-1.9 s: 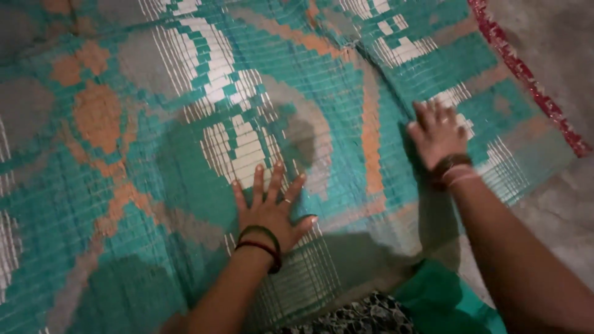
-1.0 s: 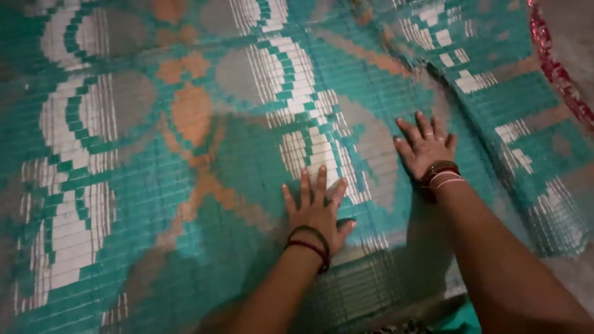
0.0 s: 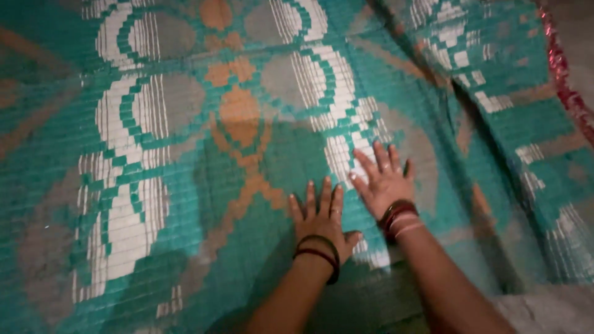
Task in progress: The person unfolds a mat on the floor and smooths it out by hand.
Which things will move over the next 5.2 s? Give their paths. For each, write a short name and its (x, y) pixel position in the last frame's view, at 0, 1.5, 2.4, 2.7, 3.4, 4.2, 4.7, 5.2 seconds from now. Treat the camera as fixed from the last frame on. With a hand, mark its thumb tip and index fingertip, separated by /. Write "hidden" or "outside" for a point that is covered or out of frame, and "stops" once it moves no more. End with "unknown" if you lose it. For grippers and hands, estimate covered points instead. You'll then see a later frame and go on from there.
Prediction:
green patterned woven mat with red trim: (283, 148) (235, 161) (205, 186) (195, 195) (163, 195) (97, 191) (30, 212) outside
left hand: (358, 235)/(337, 185) (339, 228)/(312, 181) (306, 212)/(286, 180) (294, 206)/(278, 177) (136, 263)/(124, 227) outside outside outside
right hand: (354, 177)/(359, 151) (345, 173)/(350, 149) (312, 217)/(317, 189) (306, 208)/(312, 183) (222, 272)/(228, 233) (180, 323)/(165, 287) (181, 304)/(175, 274) outside

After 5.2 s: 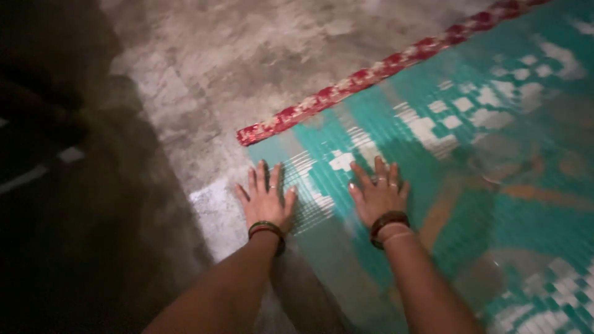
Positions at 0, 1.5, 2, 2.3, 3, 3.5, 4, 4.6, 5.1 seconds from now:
green patterned woven mat with red trim: (464, 176) (328, 157) (341, 140) (371, 153) (431, 188) (505, 246) (515, 240) (562, 225) (492, 189)
left hand: (292, 189)/(277, 165) (281, 199)/(266, 177) (282, 208)/(268, 186) (285, 210)/(270, 185) (286, 210)/(272, 185) (309, 187)/(297, 173) (507, 314)/(523, 288) (369, 148)/(358, 132) (334, 143)/(324, 133)
right hand: (351, 189)/(356, 163) (266, 113)/(270, 99) (226, 140)/(227, 123) (328, 120)/(334, 104) (420, 181)/(433, 165) (499, 330)/(529, 314) (500, 333)/(529, 314) (487, 312)/(504, 298) (477, 315)/(493, 300)

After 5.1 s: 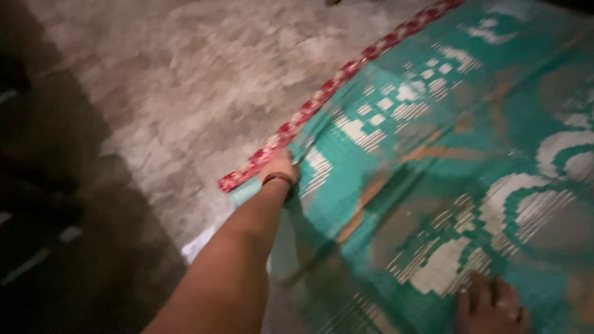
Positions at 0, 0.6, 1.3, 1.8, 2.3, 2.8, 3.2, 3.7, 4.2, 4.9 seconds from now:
green patterned woven mat with red trim: (436, 172) (435, 209) (549, 272) (460, 231) (449, 209) (414, 179) (412, 171) (425, 184) (436, 196) (487, 215)
left hand: (295, 163)/(287, 156) (272, 126)/(255, 126) (395, 228)/(395, 217) (321, 171)/(315, 144) (292, 203)/(279, 182) (293, 200)/(280, 182) (293, 200)/(282, 180) (294, 200)/(282, 182) (291, 201)/(279, 183) (280, 203)/(269, 180)
right hand: (462, 296)/(472, 277) (461, 290)/(475, 277) (464, 288)/(476, 271) (462, 286)/(477, 270) (459, 285)/(476, 272) (345, 140)/(353, 123) (307, 151)/(316, 134) (325, 157)/(337, 138) (452, 243)/(470, 221) (477, 288)/(502, 273)

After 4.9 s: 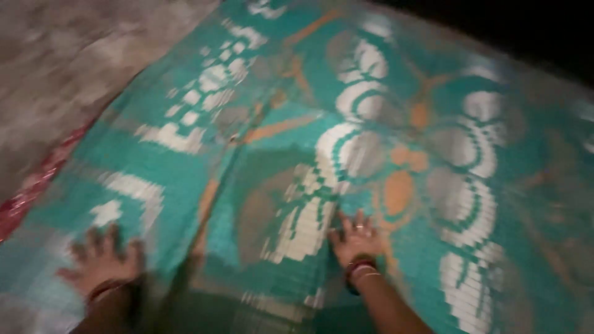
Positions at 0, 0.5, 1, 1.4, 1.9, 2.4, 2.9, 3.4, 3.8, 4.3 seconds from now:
green patterned woven mat with red trim: (325, 172) (383, 175) (383, 188) (398, 206) (403, 219) (466, 241) (461, 250) (466, 277) (466, 277) (524, 275)
left hand: (134, 243)/(108, 225) (257, 210)/(242, 192) (311, 229)/(301, 199) (304, 223)/(295, 195) (307, 220)/(296, 198) outside outside outside outside outside
right hand: (333, 231)/(345, 211) (419, 260)/(427, 243) (440, 290)/(448, 272) (442, 293)/(454, 271) (448, 287)/(457, 265) outside outside outside outside outside

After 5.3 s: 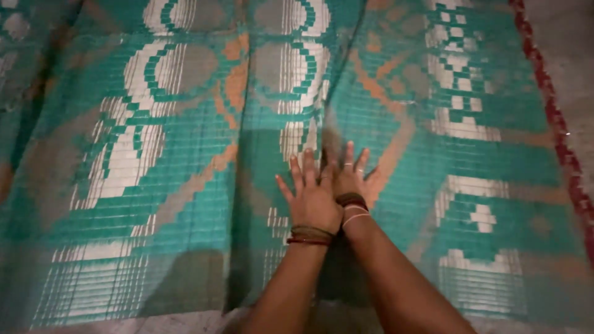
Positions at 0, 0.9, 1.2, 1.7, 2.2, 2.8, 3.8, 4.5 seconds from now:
green patterned woven mat with red trim: (274, 148) (286, 157) (296, 154) (285, 145) (293, 142) (299, 140) (278, 156) (255, 160)
left hand: (335, 198)/(329, 164) (268, 161)/(255, 135) (366, 180)/(361, 145) (344, 194)/(324, 172) (370, 203)/(354, 172) (365, 208)/(359, 174) (350, 216)/(349, 182) (320, 207)/(316, 170)
right hand: (330, 171)/(333, 152) (367, 190)/(379, 164) (464, 184)/(462, 175) (457, 209)/(469, 188) (502, 224)/(500, 208) (479, 208)/(492, 188) (396, 183)/(403, 166) (424, 199)/(434, 179)

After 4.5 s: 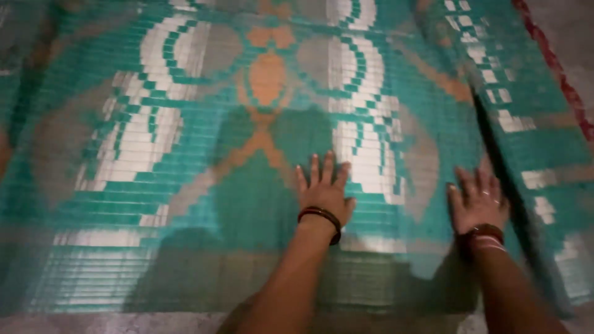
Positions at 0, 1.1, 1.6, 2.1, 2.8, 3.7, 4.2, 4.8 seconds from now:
green patterned woven mat with red trim: (283, 148) (272, 150) (258, 150) (261, 148) (238, 151) (230, 138) (213, 119) (141, 119)
left hand: (351, 197)/(346, 159) (321, 200)/(310, 155) (311, 203)/(307, 160) (303, 191)/(291, 151) (277, 175)/(273, 147) (250, 169)/(239, 151) (170, 186)/(167, 155) outside
right hand: (451, 191)/(461, 170) (379, 156)/(390, 136) (398, 161)/(413, 142) (338, 164)/(348, 142) (309, 165)/(317, 143) (279, 173)/(289, 149) (212, 208)/(222, 188) (197, 218)/(203, 191)

